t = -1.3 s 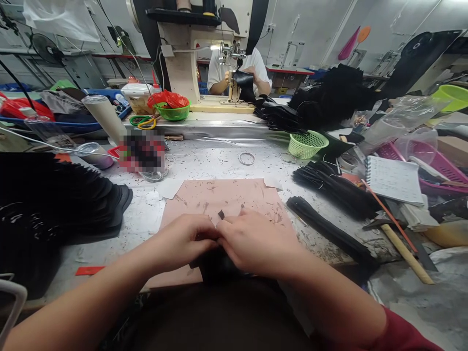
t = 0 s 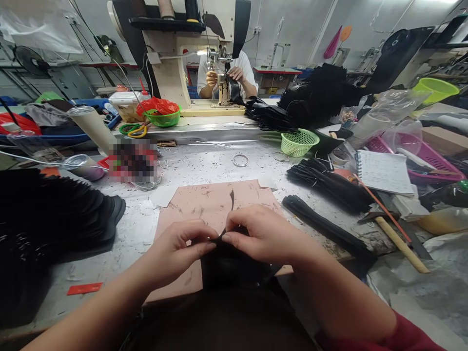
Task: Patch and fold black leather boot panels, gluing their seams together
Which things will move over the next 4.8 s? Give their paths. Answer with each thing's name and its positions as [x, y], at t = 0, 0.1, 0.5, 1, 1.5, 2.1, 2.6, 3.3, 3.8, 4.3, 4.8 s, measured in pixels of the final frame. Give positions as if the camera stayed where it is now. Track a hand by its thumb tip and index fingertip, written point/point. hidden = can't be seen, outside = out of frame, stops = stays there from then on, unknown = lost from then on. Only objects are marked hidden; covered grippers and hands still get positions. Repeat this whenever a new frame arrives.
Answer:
black leather boot panel: [233, 265] [233, 266] [233, 263] [234, 261] [235, 262] [230, 263] [231, 265] [232, 265] [231, 266] [231, 264] [227, 256]
left hand: [214, 242]/[220, 246] [214, 242]/[220, 245] [217, 237]/[217, 244] [218, 232]/[220, 235] [222, 228]/[223, 233] [218, 230]/[230, 226] [216, 234]/[227, 233] [221, 234]/[227, 236] [222, 233]/[223, 241] [219, 233]/[228, 237] [219, 226]/[224, 231]
right hand: [226, 237]/[230, 242] [226, 237]/[228, 240] [233, 230]/[236, 237] [237, 231]/[238, 231] [234, 227]/[236, 231] [233, 235]/[234, 238] [233, 232]/[240, 242] [239, 231]/[245, 237] [234, 239]/[236, 239] [234, 233]/[239, 237] [231, 226]/[234, 232]

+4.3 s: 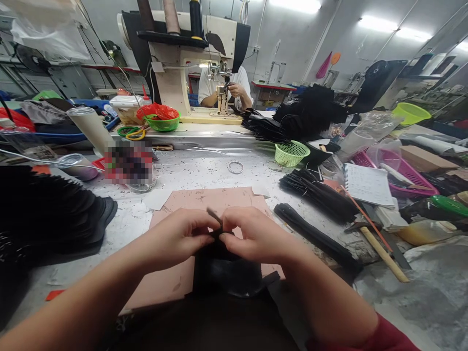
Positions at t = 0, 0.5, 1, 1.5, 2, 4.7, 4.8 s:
black leather boot panel: [221, 267] [218, 260] [217, 259] [215, 258] [216, 258] [219, 142] [219, 142]
black leather boot panel: hidden hidden hidden hidden hidden [165, 238] [183, 255]
white reinforcement patch: [156, 200] [156, 200] [156, 200] [156, 200] [156, 200] [251, 228] [252, 238]
left hand: [211, 236]/[220, 241] [212, 230]/[216, 235] [210, 237]/[212, 241] [212, 234]/[212, 242] [211, 233]/[211, 242] [174, 251]/[183, 256] [186, 259]/[190, 267]
right hand: [226, 237]/[230, 241] [223, 230]/[226, 236] [224, 233]/[224, 237] [221, 233]/[222, 236] [220, 230]/[223, 234] [268, 229]/[265, 229] [270, 238]/[269, 232]

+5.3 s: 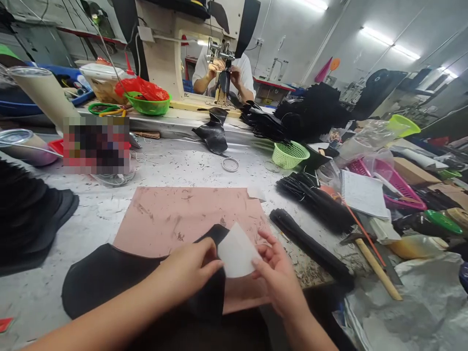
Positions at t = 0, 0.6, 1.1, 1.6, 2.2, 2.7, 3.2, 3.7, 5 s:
black leather boot panel: [157, 280] [158, 281] [160, 283] [160, 285] [159, 284] [158, 280] [196, 249] [195, 258] [189, 264]
white reinforcement patch: [237, 252] [213, 252] [217, 247] [217, 249] [218, 248] [210, 244] [230, 212] [221, 208] [217, 181]
white reinforcement patch: [256, 193] [256, 193] [256, 193] [256, 193] [256, 193] [256, 193] [256, 193] [217, 231] [148, 294]
left hand: [215, 262]/[211, 264] [214, 238]/[211, 245] [200, 242]/[198, 238] [200, 244]/[199, 240] [202, 243]/[200, 245] [191, 249]/[196, 250] [205, 218]/[206, 220] [147, 312]/[155, 287] [123, 293]/[115, 297]
right hand: [252, 256]/[257, 232] [227, 272]/[227, 257] [231, 248]/[227, 244] [232, 247]/[226, 244] [231, 247]/[225, 244] [213, 256]/[207, 240] [257, 191]/[258, 185] [227, 236]/[215, 239] [164, 278]/[160, 279]

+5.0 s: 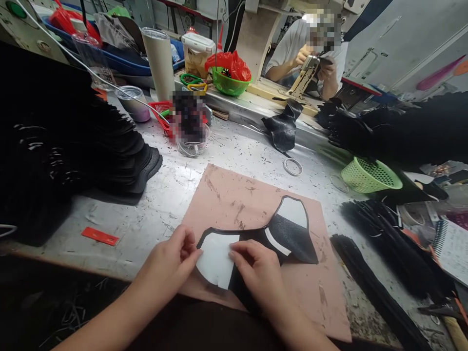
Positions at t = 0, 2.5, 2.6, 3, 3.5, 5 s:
black leather boot panel: [260, 249] hidden [244, 189] stops
white reinforcement patch: [217, 258] hidden [199, 187] stops
right hand: [234, 251]/[229, 250] [376, 265]/[371, 261] [373, 265]/[369, 262] [380, 262]/[372, 259] [378, 259]/[373, 254] unknown

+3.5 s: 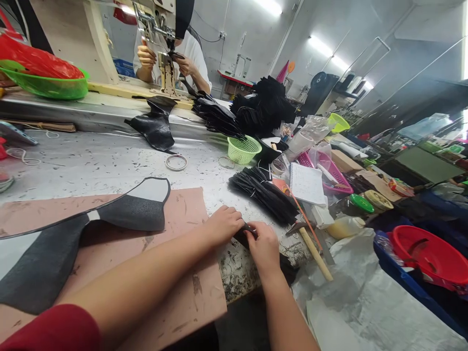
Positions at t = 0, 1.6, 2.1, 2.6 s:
left hand: [239, 227]/[237, 228] [245, 257]/[248, 256] [253, 279]/[247, 265] [172, 251]/[184, 222]

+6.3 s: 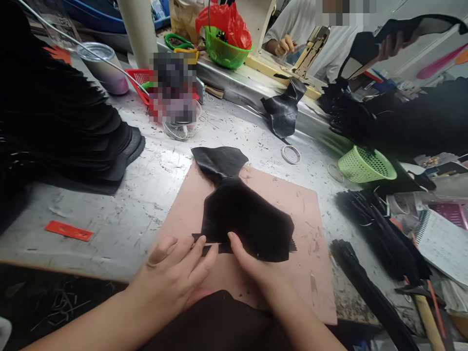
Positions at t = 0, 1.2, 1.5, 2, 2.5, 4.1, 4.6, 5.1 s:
black leather boot panel: hidden [237, 201] [237, 199] [237, 196] [227, 209] stops
black zipper strip: [223, 246] [237, 245] [238, 245] [237, 247] [177, 248] [182, 254] [186, 252] [192, 251]
left hand: [214, 277]/[216, 248] [234, 273]/[229, 240] [240, 276]/[231, 241] [230, 278]/[233, 244] [202, 240]/[208, 228] [216, 238]/[209, 232] [229, 250]/[222, 259] [237, 254]/[230, 250]

